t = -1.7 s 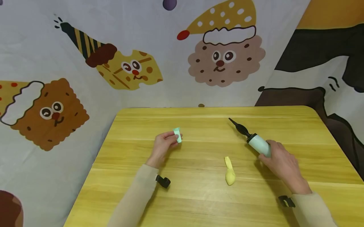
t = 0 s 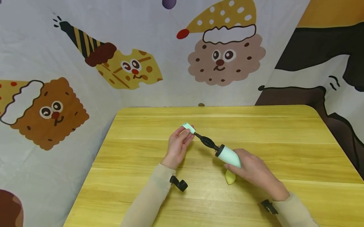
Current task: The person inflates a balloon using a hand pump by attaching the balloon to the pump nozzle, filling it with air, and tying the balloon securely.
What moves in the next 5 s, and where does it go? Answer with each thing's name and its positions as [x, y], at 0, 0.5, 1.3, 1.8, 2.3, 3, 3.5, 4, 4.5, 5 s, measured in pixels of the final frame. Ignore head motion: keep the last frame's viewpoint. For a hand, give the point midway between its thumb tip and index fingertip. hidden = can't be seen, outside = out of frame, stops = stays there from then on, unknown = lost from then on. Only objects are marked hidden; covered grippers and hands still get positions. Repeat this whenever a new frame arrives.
mint green balloon: [188, 127] [190, 127] [190, 127] [183, 124] [182, 127] [183, 120] [182, 123] [180, 120] [169, 118] [169, 118]
mint and black hand pump: [229, 156] [226, 155] [220, 155] [214, 154] [211, 154] [212, 154] [211, 156] [209, 155] [200, 149] [198, 150]
left hand: [190, 128] [194, 129] [194, 129] [192, 126] [192, 130] [190, 121] [191, 126] [188, 124] [176, 120] [176, 120]
right hand: [229, 160] [226, 159] [221, 159] [214, 160] [212, 158] [212, 157] [210, 160] [207, 159] [207, 156] [204, 160]

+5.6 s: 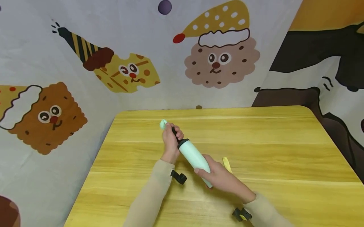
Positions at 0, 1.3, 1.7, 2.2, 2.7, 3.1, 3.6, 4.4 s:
mint green balloon: [163, 124] [151, 107] [148, 108] [168, 113] [148, 106] [160, 108] [155, 111] [161, 112]
mint and black hand pump: [191, 154] [195, 155] [198, 157] [199, 153] [196, 156] [199, 157] [191, 153] [192, 152]
left hand: [170, 124] [164, 117] [161, 116] [181, 125] [162, 116] [174, 120] [168, 121] [175, 125]
right hand: [197, 164] [204, 167] [209, 172] [204, 163] [208, 170] [206, 168] [201, 164] [199, 163]

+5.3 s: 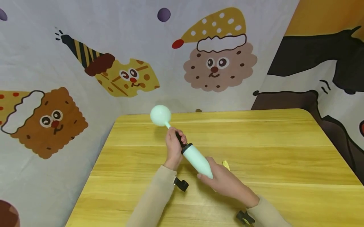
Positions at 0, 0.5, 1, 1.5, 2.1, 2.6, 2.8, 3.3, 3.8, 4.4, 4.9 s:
mint green balloon: [160, 115] [141, 116] [157, 117] [160, 109] [152, 111] [158, 115] [156, 116] [139, 115] [161, 118] [160, 118] [164, 129]
left hand: [174, 129] [156, 125] [171, 129] [172, 123] [168, 124] [173, 127] [170, 127] [156, 124] [176, 130] [172, 130] [173, 125]
right hand: [200, 169] [205, 173] [204, 172] [201, 167] [206, 172] [199, 166] [199, 166] [210, 177] [201, 169] stops

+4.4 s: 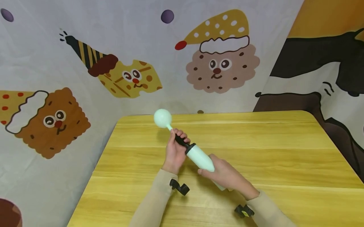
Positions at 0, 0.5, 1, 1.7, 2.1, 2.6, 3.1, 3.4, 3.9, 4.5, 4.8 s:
mint green balloon: [163, 119] [166, 130] [166, 131] [166, 125] [162, 124] [153, 116] [165, 119] [154, 117] [150, 117] [158, 118] [143, 117]
left hand: [174, 131] [175, 126] [177, 130] [177, 129] [174, 129] [165, 123] [177, 129] [166, 125] [164, 125] [171, 127] [156, 124]
right hand: [203, 167] [203, 167] [204, 168] [203, 167] [201, 170] [210, 178] [200, 167] [204, 172] [205, 173] [203, 169] [209, 178]

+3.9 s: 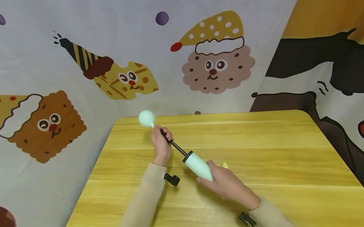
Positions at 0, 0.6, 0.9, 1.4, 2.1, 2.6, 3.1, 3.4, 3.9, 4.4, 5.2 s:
mint green balloon: [147, 119] [154, 120] [140, 119] [157, 121] [143, 116] [156, 116] [163, 121] [146, 118] [159, 120] [153, 119] [162, 123]
left hand: [160, 127] [167, 128] [153, 125] [170, 131] [157, 124] [169, 128] [175, 132] [160, 127] [173, 132] [167, 130] [176, 134]

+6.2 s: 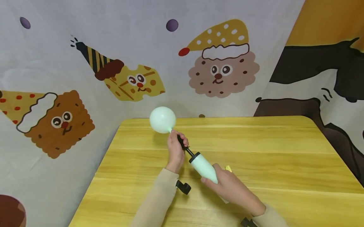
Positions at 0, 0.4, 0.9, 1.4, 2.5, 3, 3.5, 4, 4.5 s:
mint green balloon: [163, 120] [164, 124] [149, 119] [163, 121] [158, 118] [164, 122] [149, 116] [166, 120] [148, 119]
left hand: [177, 132] [178, 135] [164, 129] [178, 134] [172, 130] [178, 134] [165, 127] [181, 134] [166, 129]
right hand: [207, 176] [203, 173] [214, 182] [203, 173] [205, 174] [202, 170] [210, 178] [203, 171] [210, 177]

